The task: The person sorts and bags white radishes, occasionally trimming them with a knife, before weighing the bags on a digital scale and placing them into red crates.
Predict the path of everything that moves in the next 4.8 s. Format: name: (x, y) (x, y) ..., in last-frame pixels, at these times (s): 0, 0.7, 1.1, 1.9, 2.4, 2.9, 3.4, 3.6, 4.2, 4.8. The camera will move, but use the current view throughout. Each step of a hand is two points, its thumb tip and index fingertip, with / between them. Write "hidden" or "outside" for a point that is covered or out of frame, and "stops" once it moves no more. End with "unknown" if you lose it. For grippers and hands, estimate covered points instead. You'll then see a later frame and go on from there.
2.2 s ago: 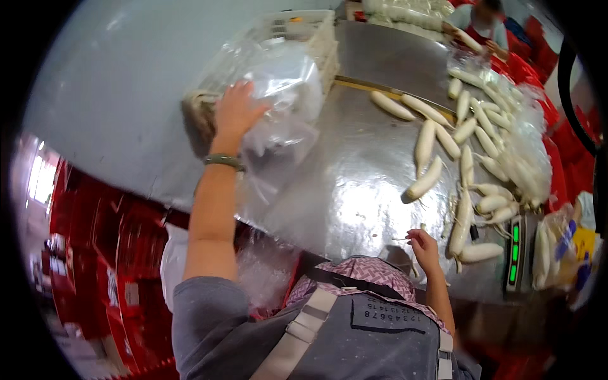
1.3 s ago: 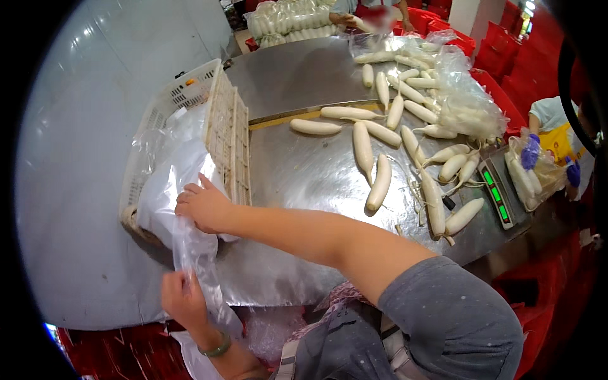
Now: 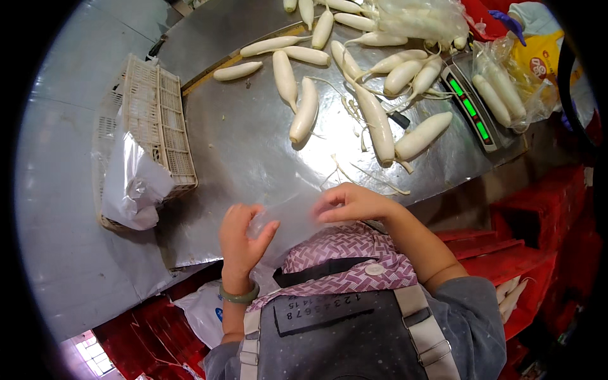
clear plastic bag: (288, 218) (323, 175) (252, 182) (253, 197) stops
long tapered white radish: (376, 123) (376, 123) (367, 120) (388, 150) (358, 174) (308, 210) (316, 228) (317, 226) (321, 230) (320, 230)
black utility knife: (397, 118) (397, 118) (397, 118) (397, 118) (397, 118) (380, 104) (389, 120) (368, 145) (361, 157) (372, 152)
left hand: (274, 224)/(260, 213) (271, 204)/(270, 204) (251, 218)/(244, 210) (325, 161)/(309, 131) (328, 129)/(339, 119) (299, 151)/(322, 166) (306, 171)/(323, 170) (308, 169)/(323, 170) (316, 172)/(330, 177) (318, 176)/(336, 181)
right hand: (320, 220)/(317, 219) (361, 151)/(364, 150) (364, 137)/(377, 123) (402, 182)/(386, 146) (372, 197)/(358, 172) (394, 120)/(393, 110) (408, 130)/(396, 117) (399, 153)/(379, 145) (376, 170)/(371, 155) (379, 165)/(378, 155)

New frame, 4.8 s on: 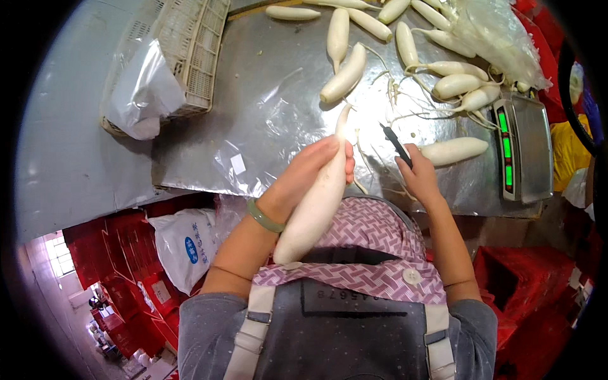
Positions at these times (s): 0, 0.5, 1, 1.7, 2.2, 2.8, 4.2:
clear plastic bag: (257, 144) (257, 144) (257, 144) (257, 144) (257, 144) (251, 154) (307, 154)
long tapered white radish: (315, 202) (316, 190) (309, 176) (314, 126) (381, 145) (384, 137) (406, 109)
black utility knife: (397, 145) (375, 134) stops
left hand: (336, 146)/(352, 159) (318, 119)/(345, 135) (290, 95)/(319, 103) (302, 135)/(319, 101) (314, 155)/(299, 133) (298, 138)/(297, 137) (267, 135)/(260, 115)
right hand: (399, 161)/(402, 151) (347, 183)/(338, 157) (343, 201)/(326, 149) (367, 169)/(377, 129) (382, 202)/(391, 166) (392, 189)/(378, 147) (403, 188)/(389, 133)

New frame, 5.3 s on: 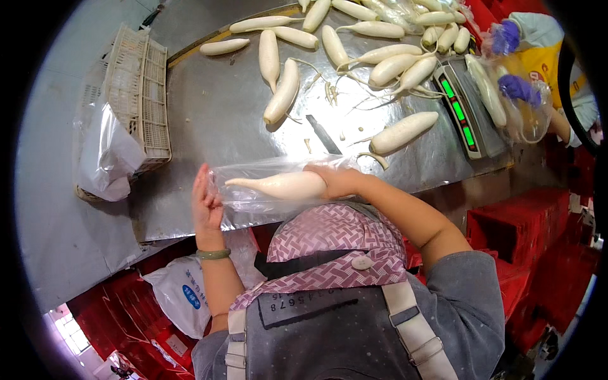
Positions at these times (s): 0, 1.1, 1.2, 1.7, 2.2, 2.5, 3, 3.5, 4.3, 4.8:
clear plastic bag: (271, 187) (290, 182) (292, 183) (249, 187) stops
long tapered white radish: (287, 185) (262, 197) stops
thick white radish: (404, 132) (396, 107) (410, 111) (345, 129) (332, 149) (340, 150) (325, 159) (349, 154) (339, 154) (337, 146)
left hand: (202, 175)/(205, 165) (221, 195)/(218, 170) (234, 201)/(232, 177) (277, 173)/(290, 161) (293, 208)/(322, 182) (319, 223)/(315, 177) (286, 184)/(328, 179) (333, 210)/(317, 161) (305, 207)/(302, 201) (228, 192)/(215, 178)
right hand: (320, 194)/(305, 175) (399, 126)/(400, 100) (416, 116)/(407, 89) (382, 125)/(349, 90) (365, 132)/(347, 82) (387, 115)/(369, 74) (371, 119)/(354, 89) (366, 135)/(356, 118) (376, 116)/(357, 115) (367, 104)/(342, 107)

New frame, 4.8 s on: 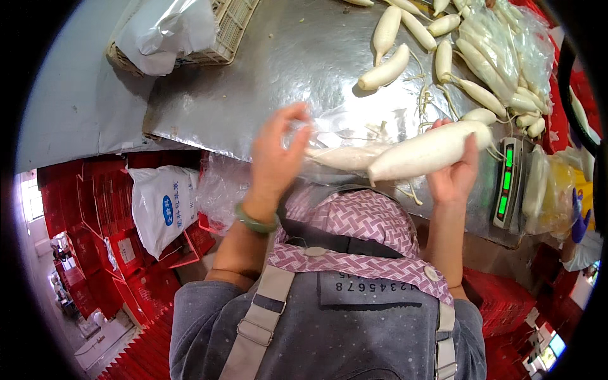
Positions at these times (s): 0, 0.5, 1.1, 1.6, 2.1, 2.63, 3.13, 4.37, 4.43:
clear plastic bag: (337, 142) (302, 147) (340, 141) (366, 148) (391, 167) (398, 176) (410, 171) (400, 186) (400, 186)
long tapered white radish: (350, 158) (350, 158) (350, 158) (377, 159) (395, 173) (388, 169) stops
thick white radish: (429, 151) (331, 132) (356, 140) (378, 149) (408, 159) (399, 153) stops
white radish with thin root: (483, 97) (483, 97) (483, 97) (483, 97) (483, 97) (483, 97) (483, 97) (365, 87) (359, 92)
left hand: (309, 129)/(300, 106) (285, 129)/(287, 127) (294, 141)/(299, 109) (296, 125)/(294, 65) (359, 211)/(358, 95) (310, 173)/(322, 148) (328, 151)/(339, 163) (427, 93)/(415, 72) (415, 95)/(406, 86)
right hand: (474, 136)/(448, 121) (329, 158)/(314, 121) (378, 160)/(386, 143) (450, 186)/(451, 182) (403, 218)/(399, 200) (457, 190)/(446, 182) (434, 167)/(434, 163) (450, 63)/(448, 50) (432, 81)/(433, 72)

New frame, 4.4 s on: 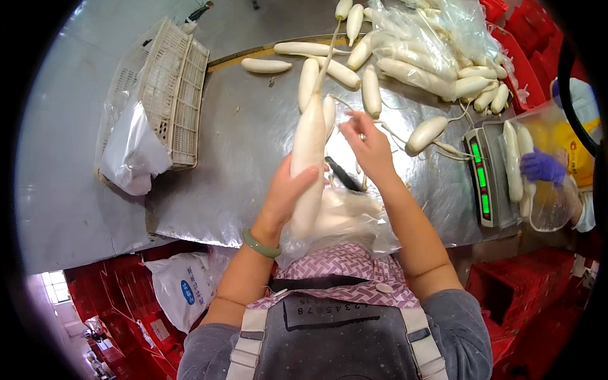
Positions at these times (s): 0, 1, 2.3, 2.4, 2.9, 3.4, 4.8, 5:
white radish with thin root: (308, 157) (314, 211) (351, 183) (354, 179) (374, 175) (366, 179) (385, 201) (398, 202)
black utility knife: (342, 176) (392, 189) (373, 165) stops
left hand: (317, 169)/(318, 156) (325, 234)/(334, 212) (341, 226)/(341, 180) (335, 224)/(334, 178) (338, 233)/(322, 192) (326, 227)/(300, 208) (299, 251)/(292, 184) (297, 257)/(278, 200)
right hand: (342, 138)/(345, 125) (394, 198)/(396, 179) (344, 212)/(354, 175) (364, 198)/(364, 171) (414, 183)/(390, 173) (385, 190)/(360, 189) (408, 218)/(399, 184) (404, 231)/(405, 190)

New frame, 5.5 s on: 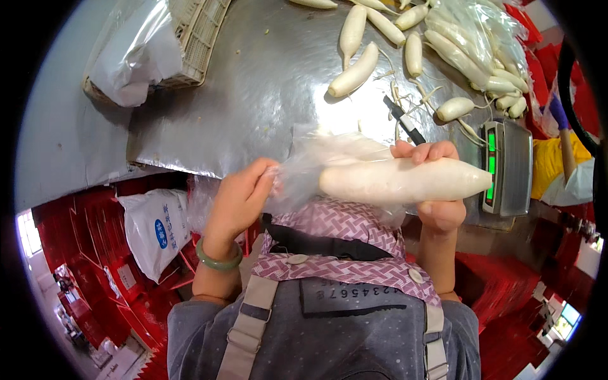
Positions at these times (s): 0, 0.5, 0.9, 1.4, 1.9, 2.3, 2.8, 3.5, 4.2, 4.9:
clear plastic bag: (318, 166) (326, 172) (358, 167) (381, 165) (393, 158) (486, 95) (509, 14) (485, 13) stops
long tapered white radish: hidden hidden (360, 174) (385, 174) (391, 166) (479, 117) (506, 30) hidden hidden hidden
thick white radish: hidden hidden (364, 161) (385, 155) (389, 147) (494, 123) (505, 17) hidden hidden hidden
white radish with thin root: (404, 180) (347, 159) (360, 152) (383, 149) (387, 138) (492, 105) (505, 9) hidden hidden hidden
clear plastic bag: hidden hidden hidden hidden hidden hidden hidden hidden (134, 39) (83, 43)
left hand: (272, 174)/(277, 171) (307, 160)/(316, 126) (302, 169)/(308, 120) (301, 161)/(318, 126) (351, 162)/(367, 132) (308, 168)/(314, 132) (318, 172)/(315, 144) (297, 150)/(296, 116) (130, 57)/(128, 56) (72, 62)/(78, 52)
right hand: (424, 207)/(431, 155) (356, 170)/(356, 149) (421, 204)/(427, 184) (439, 206)/(439, 193) (404, 157)/(396, 157) (505, 54)/(498, 53) unknown

